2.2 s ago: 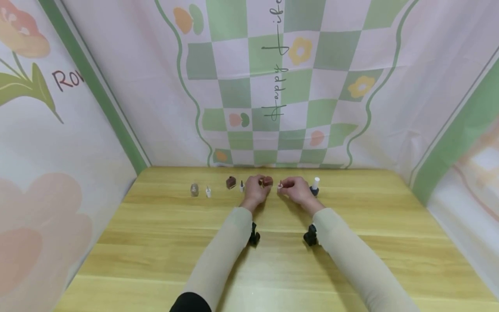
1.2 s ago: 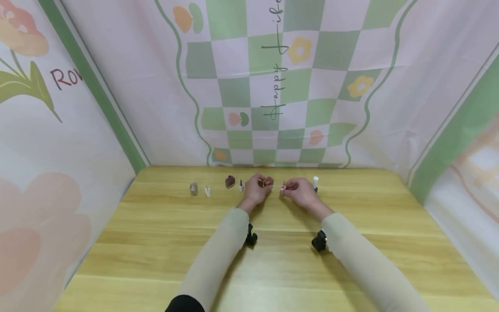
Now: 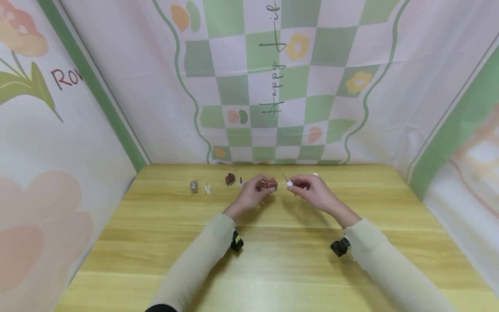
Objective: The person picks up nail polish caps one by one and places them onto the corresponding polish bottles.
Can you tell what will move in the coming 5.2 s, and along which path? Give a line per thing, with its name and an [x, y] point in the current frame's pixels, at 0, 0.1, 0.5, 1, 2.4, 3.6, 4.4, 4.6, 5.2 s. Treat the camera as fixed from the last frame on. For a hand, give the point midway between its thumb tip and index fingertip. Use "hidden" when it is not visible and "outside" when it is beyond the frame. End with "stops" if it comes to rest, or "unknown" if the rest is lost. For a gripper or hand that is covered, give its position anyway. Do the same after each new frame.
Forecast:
coral pink nail polish bottle: [271, 184] [270, 183] [272, 186] [271, 187] [270, 191] [272, 193] stops
left hand: [284, 187] [284, 187] [285, 189] [284, 191] [283, 195] [285, 197] stops

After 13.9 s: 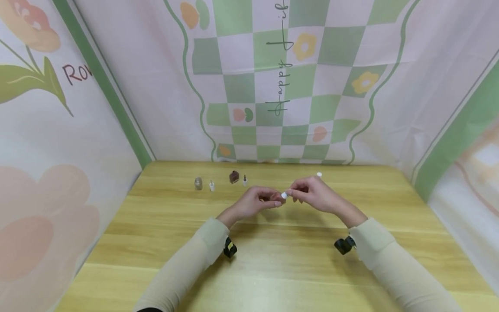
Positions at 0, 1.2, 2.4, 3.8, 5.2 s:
coral pink nail polish bottle: [278, 198] [278, 198] [281, 195] [281, 182] [281, 181]
white cap with pink brush: [286, 194] [286, 194] [284, 188] [283, 175] [282, 174]
left hand: [293, 201] [292, 201] [293, 199] [292, 183] [288, 182]
right hand: [298, 195] [298, 194] [295, 188] [293, 174] [292, 175]

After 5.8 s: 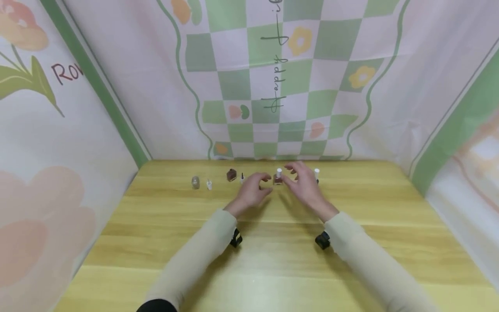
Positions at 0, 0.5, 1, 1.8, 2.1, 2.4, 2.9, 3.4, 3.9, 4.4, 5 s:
white cap with dark maroon brush: [242, 179] [242, 179] [242, 179] [242, 179] [242, 179] [243, 180] [243, 180] [243, 180] [244, 181] [250, 185] [252, 188]
left hand: [281, 183] [255, 184] [241, 181] [241, 175] [242, 175] [243, 177] [243, 176] [244, 176] [244, 177] [247, 178] [249, 180]
right hand: [293, 172] [285, 179] [273, 181] [261, 180] [259, 180] [254, 179] [253, 179] [252, 179] [253, 181] [258, 187] [261, 190]

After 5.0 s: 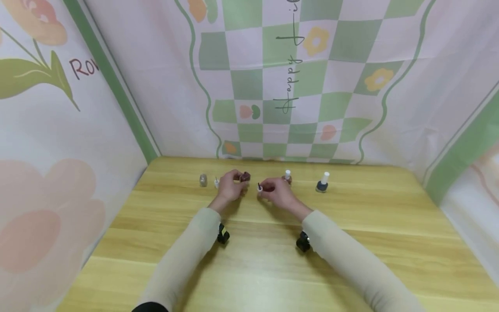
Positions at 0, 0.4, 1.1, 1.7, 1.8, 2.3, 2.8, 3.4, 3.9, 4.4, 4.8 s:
dark maroon nail polish bottle: [245, 177] [245, 178] [249, 183] [249, 186] [249, 187] [249, 188] [251, 190] [254, 193] [255, 194] stops
white cap with dark maroon brush: [260, 189] [264, 191] [269, 191] [273, 185] [274, 185] [275, 183] stops
left hand: [257, 180] [257, 182] [261, 187] [261, 190] [261, 191] [263, 192] [265, 193] [268, 196] [270, 197] stops
right hand: [269, 191] [272, 192] [278, 193] [281, 186] [282, 185] [282, 184] [284, 183] stops

